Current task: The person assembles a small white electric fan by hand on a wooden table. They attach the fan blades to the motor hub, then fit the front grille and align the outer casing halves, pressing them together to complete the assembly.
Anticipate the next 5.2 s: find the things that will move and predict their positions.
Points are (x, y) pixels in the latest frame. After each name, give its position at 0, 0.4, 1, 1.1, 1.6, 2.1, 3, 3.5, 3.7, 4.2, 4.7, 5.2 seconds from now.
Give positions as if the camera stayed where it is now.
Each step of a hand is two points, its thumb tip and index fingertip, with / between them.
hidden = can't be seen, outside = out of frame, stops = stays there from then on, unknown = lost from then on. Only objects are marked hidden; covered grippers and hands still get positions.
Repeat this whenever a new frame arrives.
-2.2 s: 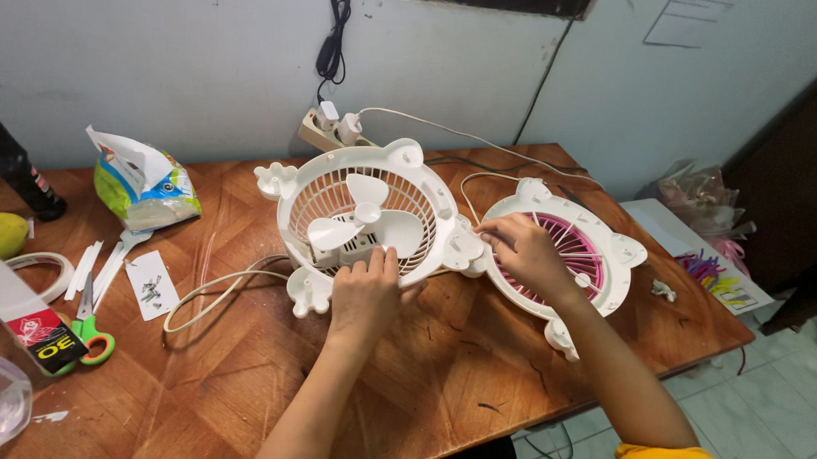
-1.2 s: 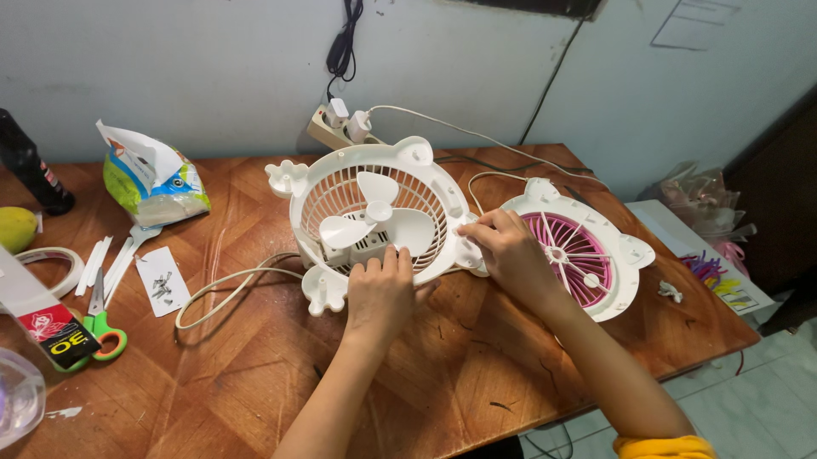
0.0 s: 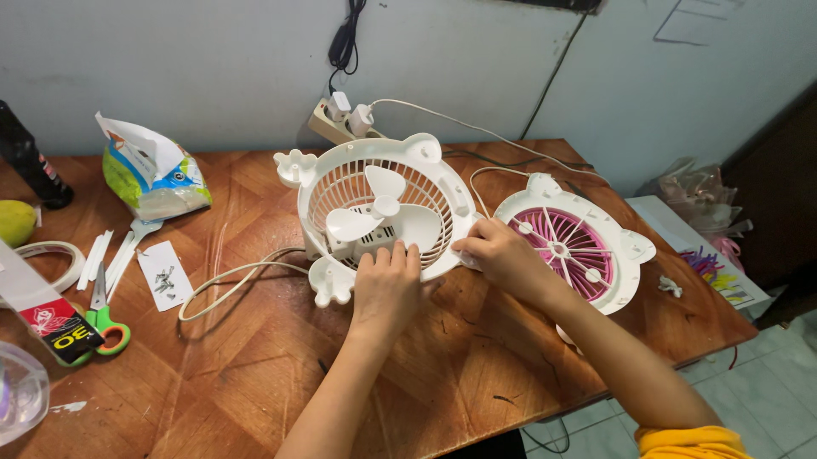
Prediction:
left hand: (431, 286)/(410, 246) (426, 287)/(409, 248) (435, 284)/(409, 245) (437, 283)/(411, 244) (433, 279)/(411, 257) (425, 272)/(414, 273) (338, 226)/(315, 210) (333, 226)/(317, 207) (337, 228)/(318, 208) (347, 230)/(320, 211) (335, 232)/(321, 216) (337, 232)/(325, 217)
right hand: (465, 259)/(455, 249) (455, 265)/(446, 261) (432, 273)/(420, 269) (437, 272)/(421, 269) (466, 248)/(460, 247) (439, 265)/(432, 259) (419, 273)/(410, 269) (393, 259)/(384, 259) (369, 259)/(362, 254) (395, 274)/(389, 273) (365, 270)/(357, 260) (398, 267)/(385, 272)

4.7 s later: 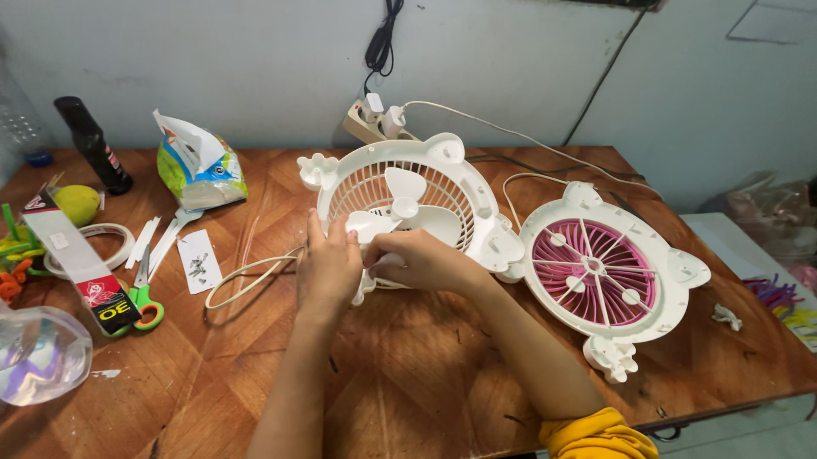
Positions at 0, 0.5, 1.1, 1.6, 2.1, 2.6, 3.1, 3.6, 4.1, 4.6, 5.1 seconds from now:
left hand: (353, 233)/(341, 217) (354, 234)/(345, 218) (359, 234)/(346, 222) (363, 234)/(345, 218) (438, 253)/(417, 235) (459, 280)/(446, 283) (453, 280)/(441, 288) (456, 283)/(441, 286) (435, 285)/(432, 286) (390, 278)/(393, 273) (361, 283)/(366, 272)
right hand: (376, 274)/(369, 263) (411, 273)/(397, 277) (432, 276)/(422, 275) (512, 221)/(492, 210) (511, 214)/(498, 207) (500, 220)/(491, 219) (500, 196)/(496, 191) (491, 201)/(488, 193) (480, 201)/(481, 197) (486, 224)/(488, 223) (516, 196)/(513, 197)

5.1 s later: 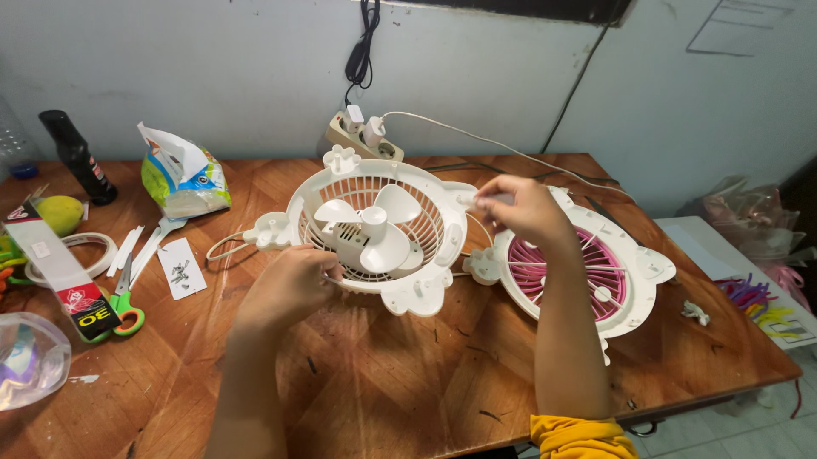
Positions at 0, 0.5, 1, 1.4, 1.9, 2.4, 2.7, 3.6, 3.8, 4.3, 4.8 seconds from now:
left hand: (329, 287)/(335, 276) (401, 247)/(379, 227) (460, 273)/(410, 213) stops
right hand: (478, 201)/(477, 202) (484, 188)/(477, 178) (472, 197)/(463, 193) (474, 200)/(469, 197) (472, 206)/(465, 207) (476, 193)/(472, 189) (468, 201)/(462, 201) (452, 199)/(443, 195) (454, 204)/(446, 202) (462, 192)/(458, 189) (464, 198)/(468, 196)

